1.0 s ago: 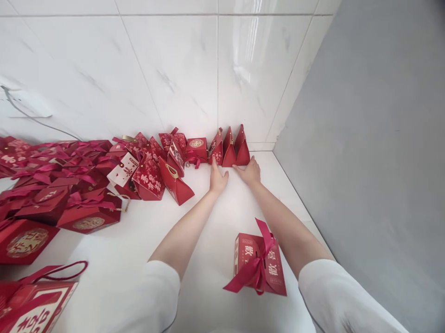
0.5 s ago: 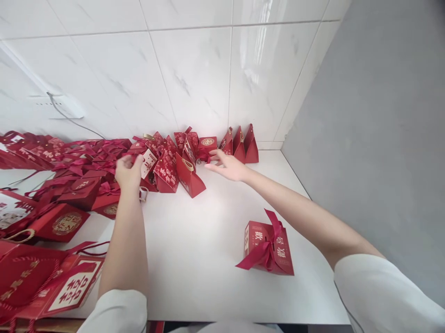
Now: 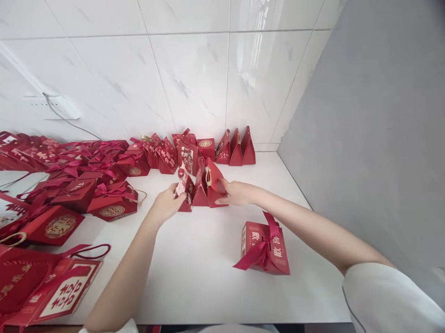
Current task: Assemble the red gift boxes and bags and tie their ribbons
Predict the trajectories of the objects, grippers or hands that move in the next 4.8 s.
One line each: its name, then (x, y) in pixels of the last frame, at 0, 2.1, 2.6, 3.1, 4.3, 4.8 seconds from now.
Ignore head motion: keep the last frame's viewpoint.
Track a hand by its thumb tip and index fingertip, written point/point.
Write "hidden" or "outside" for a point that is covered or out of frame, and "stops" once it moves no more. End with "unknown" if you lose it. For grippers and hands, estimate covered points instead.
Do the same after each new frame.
red floral gift bag with pale tag: (184, 191) (244, 165) stops
red gift bag with gold floral print: (200, 185) (267, 163) stops
red gift bag with gold handle: (216, 185) (277, 149) stops
red ribboned box with gold lettering: hidden outside (117, 218) (196, 170) (202, 153) (202, 153)
red box with white double-happiness panel: (66, 290) (66, 290) (152, 232) (204, 198) (197, 175) (196, 174)
red ribboned box with gold emblem: (113, 203) (110, 212) (131, 215) (223, 189) (225, 173) (217, 173)
double-happiness box with rope handle: hidden hidden outside outside (42, 232) (160, 163)
red hexagonal box with gold emblem: hidden hidden hidden (33, 269) (84, 247) (170, 187)
left hand: (184, 193)/(182, 188) outside unknown
right hand: (216, 203)/(219, 183) (102, 214)/(107, 189) (121, 226)/(112, 203) (229, 205)/(218, 176) (197, 188)/(202, 181) (211, 186)/(215, 181)

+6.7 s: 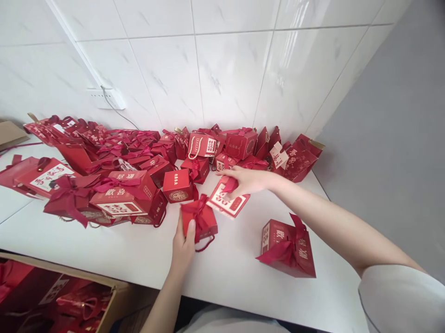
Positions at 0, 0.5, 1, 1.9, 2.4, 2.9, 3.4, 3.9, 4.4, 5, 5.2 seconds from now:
red box with white double-happiness panel: (229, 196) (261, 188) stops
red bow box with red cord handle: (199, 220) (205, 206) (221, 179) (234, 175) stops
red cube box with round gold emblem: (179, 187) (179, 187) (190, 188) (191, 187) (191, 187) (191, 187) (191, 187) (209, 205) (235, 198) (239, 209) (239, 209)
ribboned red box with double-happiness panel: (125, 195) (124, 194) (153, 177) (218, 159) (254, 164) stops
red bow box with cream rope handle: (75, 201) (72, 200) (115, 180) (99, 184) (116, 168) (170, 149) (171, 147) (171, 147) (171, 147) (171, 147) (192, 150)
red bow box with gold lettering and cord: hidden hidden hidden (160, 197) (160, 197) (160, 197) (160, 197) (180, 211) (203, 228) (207, 176) (223, 154)
small red box with bow: hidden hidden hidden hidden hidden hidden (133, 188) (155, 196) (188, 193) (178, 137) (169, 138)
left hand: (192, 219)/(184, 207) (98, 214)/(68, 222) (137, 195)/(115, 192) (126, 185)/(81, 199) (126, 171)/(89, 170) (174, 144)/(157, 143) (151, 181)/(123, 180) (169, 191)/(143, 191) (193, 201)/(183, 178) (188, 144)/(172, 127) (183, 135)/(174, 129)
right hand: (227, 199)/(217, 173) (203, 221)/(194, 185) (219, 187)/(216, 166) (226, 170)/(225, 138) (258, 170)/(258, 146) (259, 170)/(259, 146) (257, 167)/(264, 143) (183, 225)/(173, 183) (217, 247)/(201, 207) (215, 191)/(212, 153) (227, 161)/(227, 141)

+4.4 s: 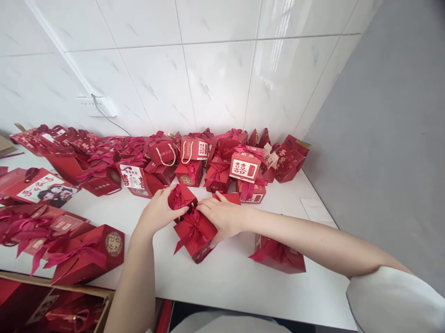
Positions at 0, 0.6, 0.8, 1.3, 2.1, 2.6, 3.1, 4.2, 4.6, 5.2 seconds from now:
red cube box with round gold emblem: (228, 201) (230, 211) (230, 211) (227, 210) (238, 113) (210, 124) stops
red bow box with cream rope handle: (163, 154) (163, 154) (184, 156) (180, 158) stops
red bow box with gold lettering and cord: (197, 233) (198, 181) (214, 159) stops
small red box with bow: (181, 198) (169, 144) (160, 145) (156, 148) (156, 148) (156, 148) hidden hidden hidden hidden
red hexagonal box with bow and rope handle: hidden hidden hidden hidden hidden (115, 201) (115, 201) (113, 199) (95, 189) (129, 129)
left hand: (187, 206)/(176, 184) (179, 151)/(163, 134) (175, 141)/(166, 136) (184, 165)/(164, 148) (194, 184)/(173, 170) (198, 186)/(178, 170) (173, 192)/(158, 178) (130, 183)/(92, 190) (109, 176)/(64, 177) (142, 126)/(114, 114)
right hand: (211, 251)/(194, 211) (205, 195)/(202, 158) (218, 165)/(218, 146) (233, 229)/(219, 194) (233, 114)/(245, 96) (232, 132)/(237, 122) (284, 195)/(273, 181) (301, 218)/(297, 217) (302, 220)/(298, 219) (307, 215)/(307, 217)

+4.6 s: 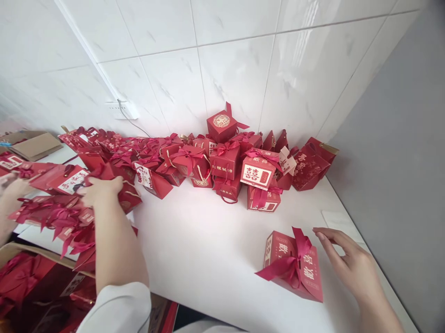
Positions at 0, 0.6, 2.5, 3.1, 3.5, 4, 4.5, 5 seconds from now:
red gift box with large bow and gold characters: (292, 265) (292, 265) (292, 265) (292, 265) (292, 265) (292, 265) (292, 265) (246, 211)
red hexagonal box with bow and rope handle: (115, 185) (146, 130) (166, 135) (166, 135) (166, 135) (166, 135) (166, 135) hidden
red gift bag with white patterned tag: (152, 179) (152, 179) (152, 179) (152, 179) (152, 179) (145, 177) (139, 174) (139, 174)
left hand: (127, 174)/(91, 173) (158, 127)/(134, 116) (162, 124)/(148, 123) (207, 185)/(205, 186) (197, 195)/(192, 201) unknown
right hand: (321, 237)/(316, 234) (329, 231)/(329, 233) (317, 235)/(310, 232) (270, 227)/(272, 201) (270, 205)/(268, 208) (266, 213)/(263, 208) (265, 229)/(262, 198) (254, 230)/(255, 199)

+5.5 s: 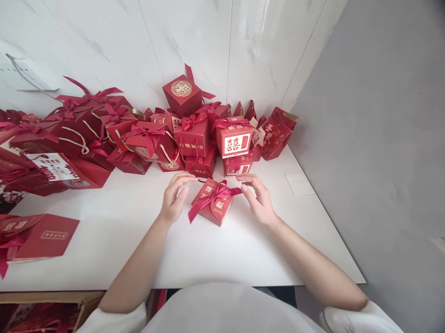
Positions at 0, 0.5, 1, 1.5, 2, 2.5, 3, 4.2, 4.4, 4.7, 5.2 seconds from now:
red gift box with large bow and gold characters: (213, 202) (212, 201) (214, 200) (214, 198) (215, 195) (211, 195) (216, 191) (211, 197) (212, 197) (217, 205) (209, 207)
left hand: (187, 188)/(194, 181) (196, 197)/(205, 200) (203, 202)/(201, 202) (196, 191)/(196, 190) (207, 199)/(215, 188) (208, 211)/(198, 171) (207, 192)/(210, 187) (194, 192)/(192, 169) (198, 203)/(197, 174) (203, 205)/(206, 188) (195, 186)/(197, 182)
right hand: (243, 187)/(238, 180) (212, 224)/(204, 213) (222, 204)/(216, 182) (224, 203)/(221, 180) (228, 187)/(219, 173) (233, 190)/(233, 166) (228, 201)/(224, 179) (253, 188)/(244, 189) (237, 201)/(232, 181) (236, 207)/(231, 181) (219, 234)/(229, 182)

